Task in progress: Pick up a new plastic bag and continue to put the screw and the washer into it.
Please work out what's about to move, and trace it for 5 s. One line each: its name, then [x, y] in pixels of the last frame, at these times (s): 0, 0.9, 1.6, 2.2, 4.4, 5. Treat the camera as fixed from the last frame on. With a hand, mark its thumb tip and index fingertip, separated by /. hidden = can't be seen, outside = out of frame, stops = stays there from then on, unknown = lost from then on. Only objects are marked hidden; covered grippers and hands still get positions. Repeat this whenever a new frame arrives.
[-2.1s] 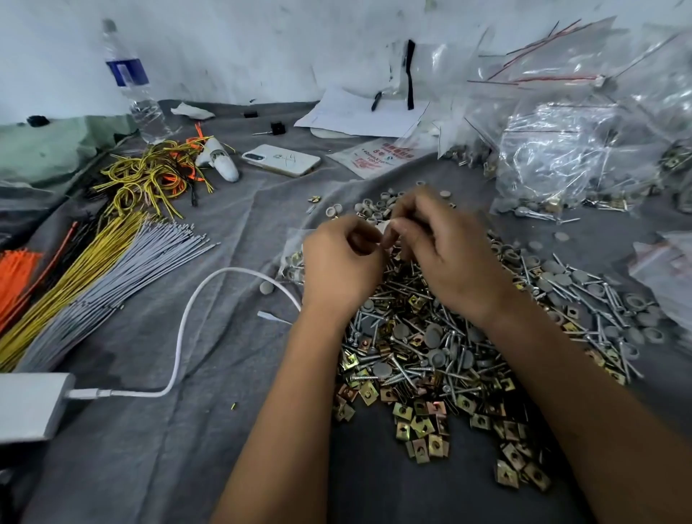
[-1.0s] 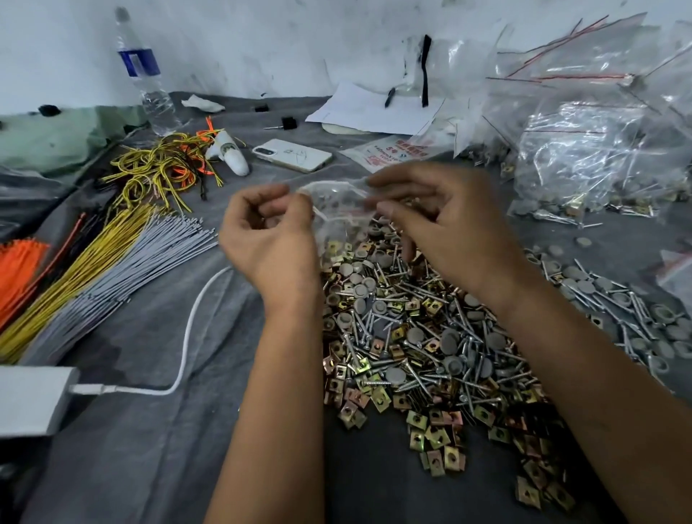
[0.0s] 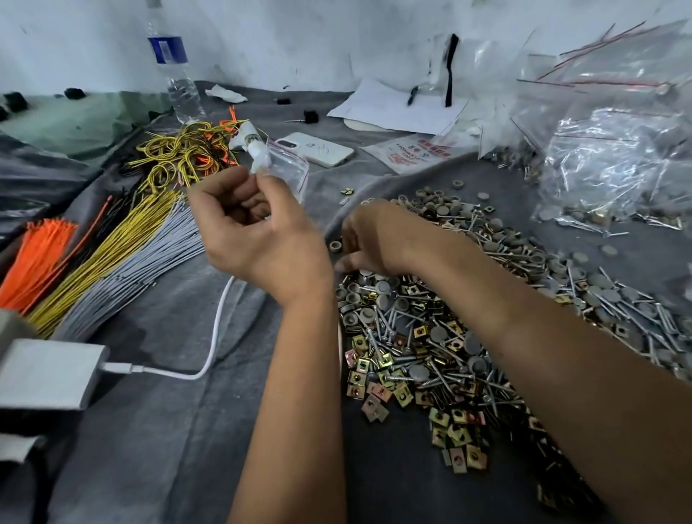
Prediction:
small clear zip bag: [281, 173] [365, 195] [409, 227] [332, 203] [415, 192] [442, 214]
left hand: [262, 183]/[247, 180] [340, 200]/[341, 186] [401, 223]/[400, 214] [324, 182]/[311, 179] [415, 221]/[418, 216] [427, 233]/[430, 227]
right hand: [337, 266]/[351, 261] [397, 256]/[386, 242] [422, 239]/[423, 217] [379, 276]/[371, 265] [421, 202]/[423, 196] [443, 221]/[445, 214]

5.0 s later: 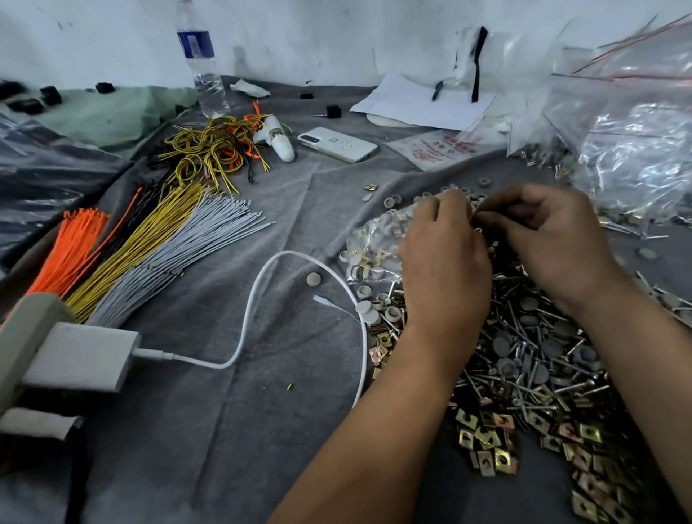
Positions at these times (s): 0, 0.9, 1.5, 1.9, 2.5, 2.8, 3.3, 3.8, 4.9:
small clear zip bag: [474, 211] [448, 215] [491, 202] [490, 207] [478, 268] [481, 270] [482, 276] [487, 279] [505, 245]
clear zip bag with hardware: [376, 246] [407, 248] [506, 245] [524, 250] [510, 288] [509, 290] [502, 293] [501, 295] [571, 262]
left hand: [456, 230]/[460, 224] [341, 234]/[352, 220] [470, 227]/[477, 234] [488, 214]/[485, 220] [489, 220]/[479, 216] [485, 233]/[479, 233] [480, 238]/[477, 237] [474, 248]/[475, 249] [490, 205]/[475, 213]
right hand: [474, 218]/[477, 211] [481, 218]/[470, 213] [520, 177]/[519, 177] [527, 190]/[532, 182] [496, 223]/[490, 217] [495, 225]/[493, 219] [496, 227]/[495, 219] [499, 231]/[500, 225] [579, 180]/[583, 178]

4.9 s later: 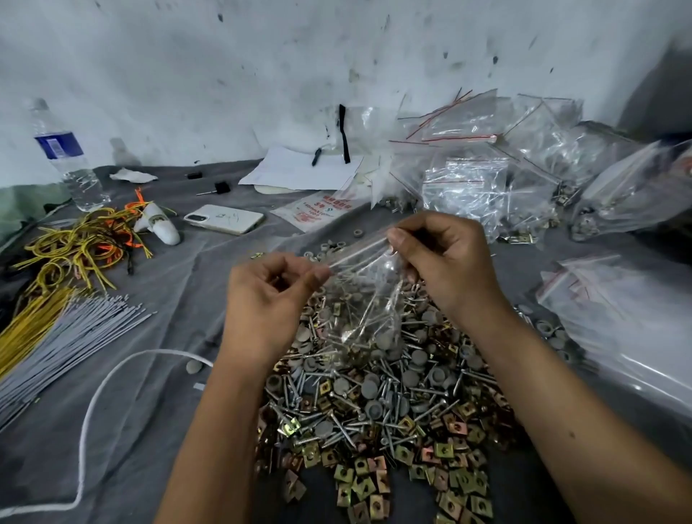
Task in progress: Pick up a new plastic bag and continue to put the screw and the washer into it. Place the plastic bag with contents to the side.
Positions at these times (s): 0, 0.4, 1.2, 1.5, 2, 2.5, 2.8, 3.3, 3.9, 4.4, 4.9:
small clear zip bag: [363, 294] [473, 178] [472, 218] stops
clear zip bag with hardware: [363, 319] [468, 218] hidden hidden hidden hidden hidden hidden hidden hidden hidden
second small clear zip bag: hidden hidden [651, 235] [564, 200] [319, 271] [370, 265] [360, 263] [270, 242] [162, 240] [272, 267] [314, 288]
left hand: [328, 269]/[321, 276] [440, 113]/[429, 125] [576, 247]/[564, 243] [500, 202]/[484, 198] [247, 271]/[256, 272] [389, 285]/[365, 270] [339, 275]/[348, 291] [230, 254]/[237, 258] [112, 246]/[107, 233] [247, 276]/[245, 269] [302, 284]/[301, 294]
right hand: [391, 236]/[392, 235] [500, 111]/[500, 120] [658, 215]/[644, 235] [579, 162]/[559, 174] [358, 259]/[362, 273] [360, 241]/[369, 280] [356, 261]/[349, 266] [307, 285]/[318, 272] [225, 347]/[222, 350] [300, 283]/[297, 269] [319, 287]/[327, 278]

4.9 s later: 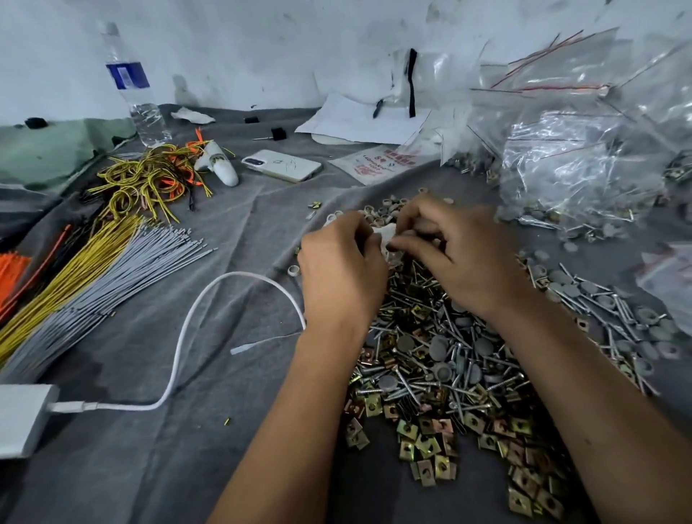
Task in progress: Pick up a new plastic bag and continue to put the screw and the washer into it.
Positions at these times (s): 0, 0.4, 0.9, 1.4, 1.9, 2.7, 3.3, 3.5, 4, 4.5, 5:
second small clear zip bag: [385, 238] [386, 235] [395, 241] [280, 191] [348, 226] [380, 232] [385, 243] [383, 246] [372, 252] [386, 245] [379, 231]
left hand: [371, 233]/[369, 243] [373, 228]/[374, 228] [379, 226]/[372, 233] [243, 189]/[239, 198] [323, 223]/[323, 230] [364, 225]/[363, 247] [377, 242]/[370, 241] [372, 240]/[365, 244] [308, 200]/[335, 227] [384, 253]/[372, 252] [364, 228]/[364, 243]
right hand: [391, 237]/[401, 228] [389, 257]/[399, 230] [391, 251]/[405, 228] [343, 305]/[330, 281] [351, 324]/[348, 321] [395, 232]/[397, 218] [395, 283]/[405, 276] [400, 300]/[397, 282] [405, 231]/[405, 228] [417, 250]/[413, 231] [401, 255]/[403, 241]

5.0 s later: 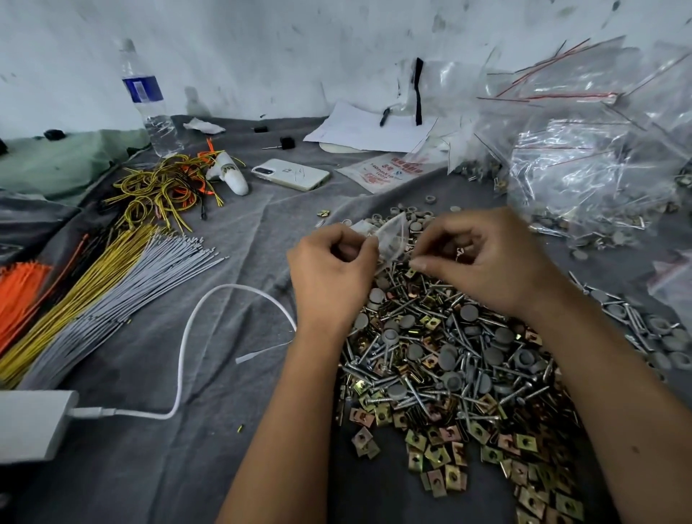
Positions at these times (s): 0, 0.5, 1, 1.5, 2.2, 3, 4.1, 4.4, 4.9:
second small clear zip bag: [387, 240] [395, 239] [395, 240] [394, 243] [403, 253] [378, 246] [373, 241] [387, 246] [398, 244]
left hand: [372, 237]/[372, 252] [378, 243]/[381, 251] [379, 242]/[381, 254] [378, 243]/[380, 255] [396, 239]/[401, 253] [328, 213]/[348, 246] [359, 245]/[366, 255] [368, 250]/[379, 256] [383, 247]/[387, 250]
right hand: [409, 265]/[411, 251] [405, 262]/[407, 249] [416, 235]/[421, 224] [391, 345]/[390, 334] [415, 257]/[412, 243] [405, 269]/[405, 259] [398, 303]/[395, 291] [423, 254]/[424, 242] [405, 248]/[406, 232]

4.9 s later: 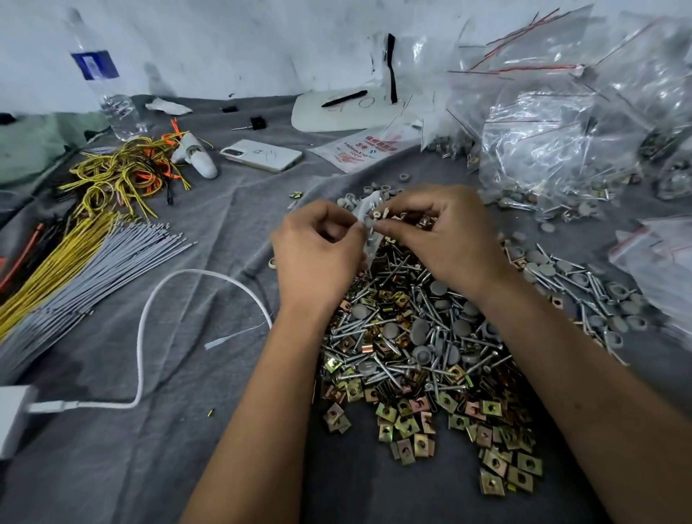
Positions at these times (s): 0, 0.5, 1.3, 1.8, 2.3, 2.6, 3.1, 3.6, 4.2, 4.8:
second small clear zip bag: [368, 221] [371, 223] [363, 218] [374, 219] [373, 221] [364, 220] [373, 234] [373, 218] [351, 243] [366, 217]
left hand: [353, 226]/[357, 228] [353, 223]/[358, 227] [336, 221]/[345, 222] [352, 229]/[360, 229] [348, 226]/[358, 227] [341, 221]/[347, 223] [354, 228]/[359, 231] [356, 220]/[360, 223] [244, 220]/[256, 215] [287, 191]/[308, 213]
right hand: [374, 225]/[375, 209] [394, 205]/[408, 183] [387, 269]/[397, 259] [390, 222]/[388, 211] [391, 217]/[393, 201] [380, 290]/[381, 276] [397, 223]/[394, 214] [383, 224]/[375, 221] [402, 209]/[401, 216] [416, 187]/[411, 197]

